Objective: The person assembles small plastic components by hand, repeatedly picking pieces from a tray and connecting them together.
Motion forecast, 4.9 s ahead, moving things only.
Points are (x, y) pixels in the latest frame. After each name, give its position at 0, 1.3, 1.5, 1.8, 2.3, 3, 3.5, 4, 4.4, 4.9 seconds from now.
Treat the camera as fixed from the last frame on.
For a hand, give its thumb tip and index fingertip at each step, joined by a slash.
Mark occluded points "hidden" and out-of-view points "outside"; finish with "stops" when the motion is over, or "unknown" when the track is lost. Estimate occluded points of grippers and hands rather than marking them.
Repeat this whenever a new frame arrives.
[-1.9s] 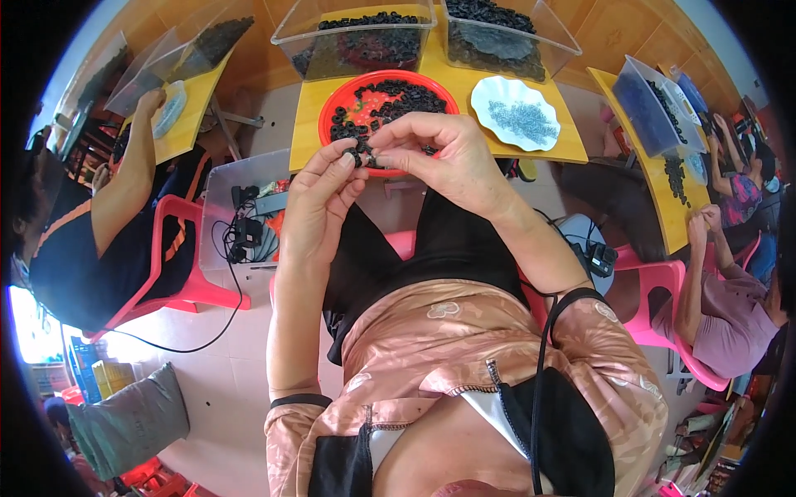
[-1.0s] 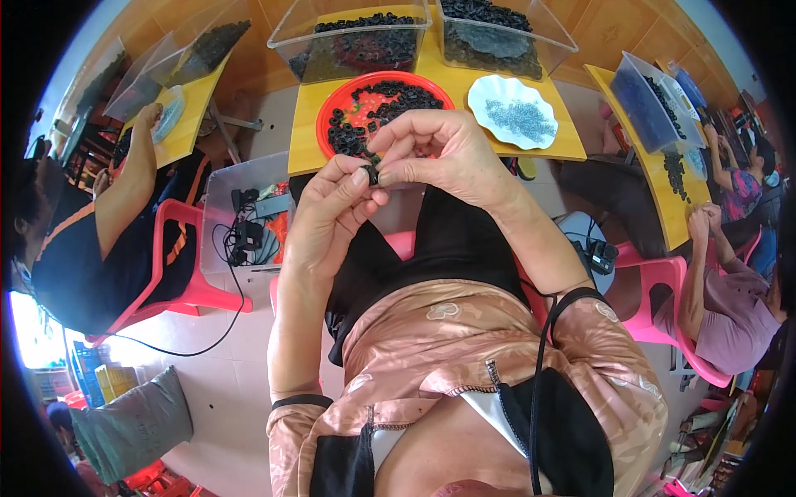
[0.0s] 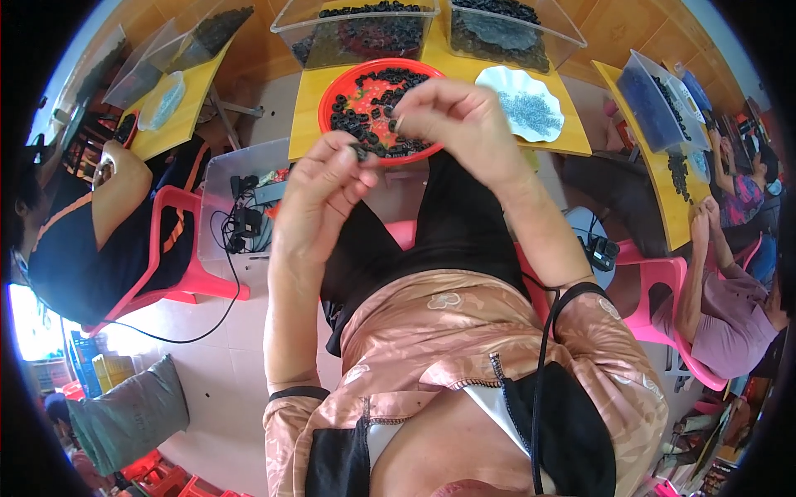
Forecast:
small black plastic wheel assembly: (358, 152) (311, 131) (312, 131) (317, 131) (323, 135) (352, 137) (361, 142) (364, 140) (371, 149) (376, 150)
left hand: (338, 149)/(350, 141) (291, 138)/(305, 125) (293, 137)/(307, 125) (299, 137)/(312, 126) (309, 138)/(322, 132) (338, 137)/(348, 133) (353, 141)/(358, 139) (355, 143)/(358, 133) (362, 150)/(367, 138) (370, 153)/(370, 146)
right hand: (409, 117)/(402, 108) (377, 114)/(373, 108) (378, 118)/(373, 111) (378, 115)/(377, 107) (375, 112)/(373, 105) (373, 125)/(371, 108) (375, 148)/(368, 131) (385, 135)/(380, 128) (389, 145)/(386, 143) (391, 147)/(388, 147)

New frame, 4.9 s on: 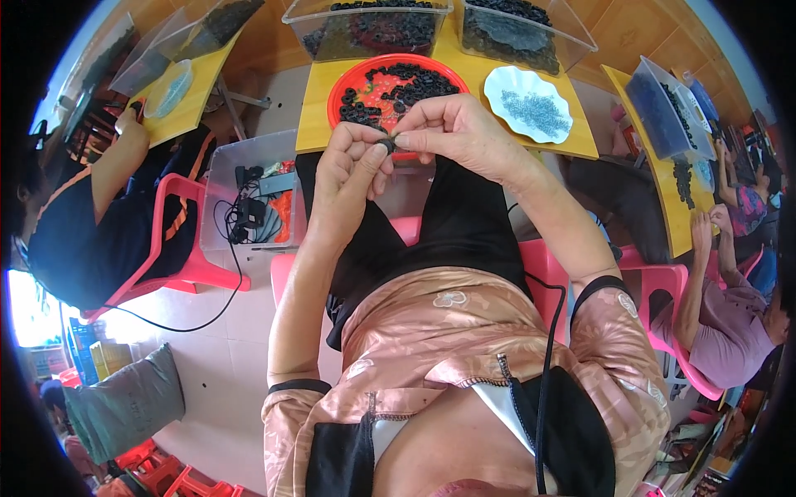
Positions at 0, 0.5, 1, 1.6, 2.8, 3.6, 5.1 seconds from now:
small black plastic wheel assembly: (387, 144) (399, 157) (406, 252) (411, 257) hidden hidden (378, 224)
left hand: (380, 146)/(381, 139) (393, 159)/(392, 154) (400, 254)/(401, 249) (404, 258)/(403, 251) (405, 248)/(407, 248) (403, 243)/(406, 244) (375, 225)/(382, 220)
right hand: (402, 141)/(399, 141) (413, 159)/(408, 160) (413, 253)/(413, 253) (420, 255)/(416, 257) (398, 119)/(411, 112) (404, 125)/(406, 115) (411, 123)/(412, 121)

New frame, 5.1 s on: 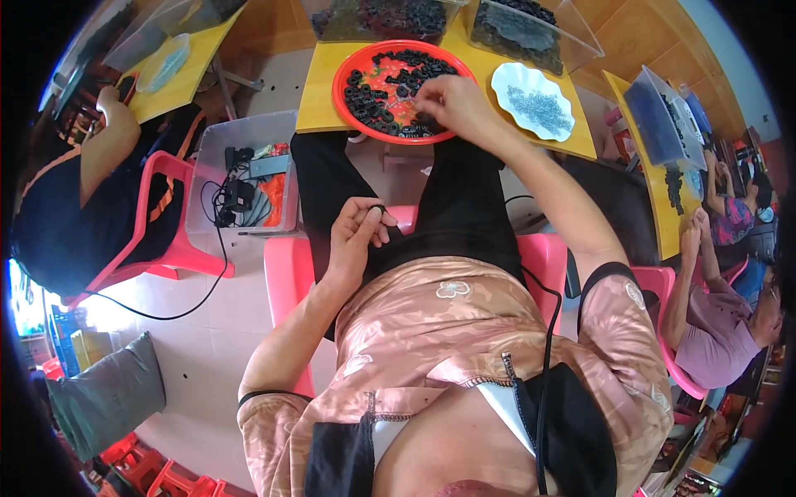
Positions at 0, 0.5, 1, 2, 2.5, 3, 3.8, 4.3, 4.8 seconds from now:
small black plastic ring: hidden hidden hidden hidden hidden hidden (399, 90) (392, 211) (388, 212)
right hand: (419, 109)/(419, 107) (418, 107)/(417, 102) (417, 102)/(416, 98) (417, 99)/(417, 97) (413, 98)/(419, 99) (412, 99)/(418, 98) (414, 92)/(405, 92) (405, 210)/(400, 203) (402, 211)/(395, 203)

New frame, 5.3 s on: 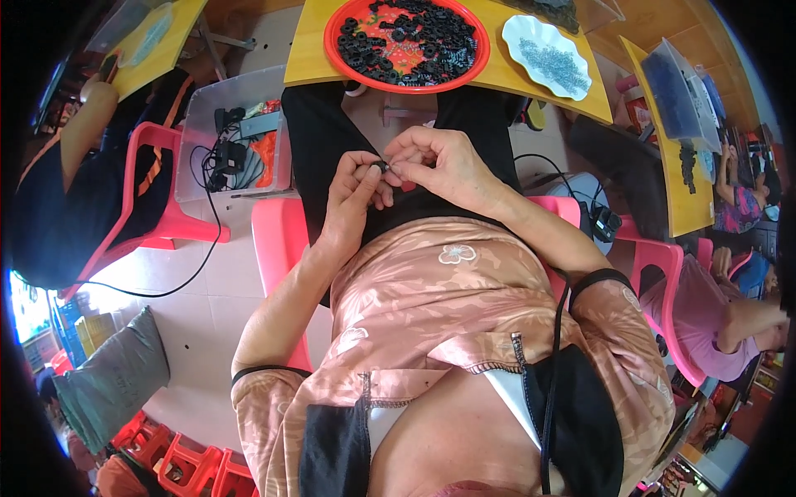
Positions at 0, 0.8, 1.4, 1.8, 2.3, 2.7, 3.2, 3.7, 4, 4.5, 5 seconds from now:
small black plastic wheel assembly: (381, 166) (386, 175) (391, 177) (391, 178) (392, 180) (401, 186) (403, 186) (395, 181) stops
left hand: (374, 167)/(380, 162) (382, 173)/(386, 171) (387, 175)/(392, 175) (388, 176)/(391, 174) (389, 181)/(396, 180) (396, 183)/(400, 183) (398, 185)/(402, 185) (388, 177)/(395, 177) stops
right hand: (399, 166)/(393, 156) (402, 174)/(396, 164) (403, 183)/(397, 172) (402, 179)/(398, 165) (400, 185)/(395, 174) (404, 148)/(401, 145) (409, 39)/(404, 30) (406, 36)/(402, 32) (396, 37)/(396, 35) (400, 28)/(402, 26) (401, 37)/(403, 33)

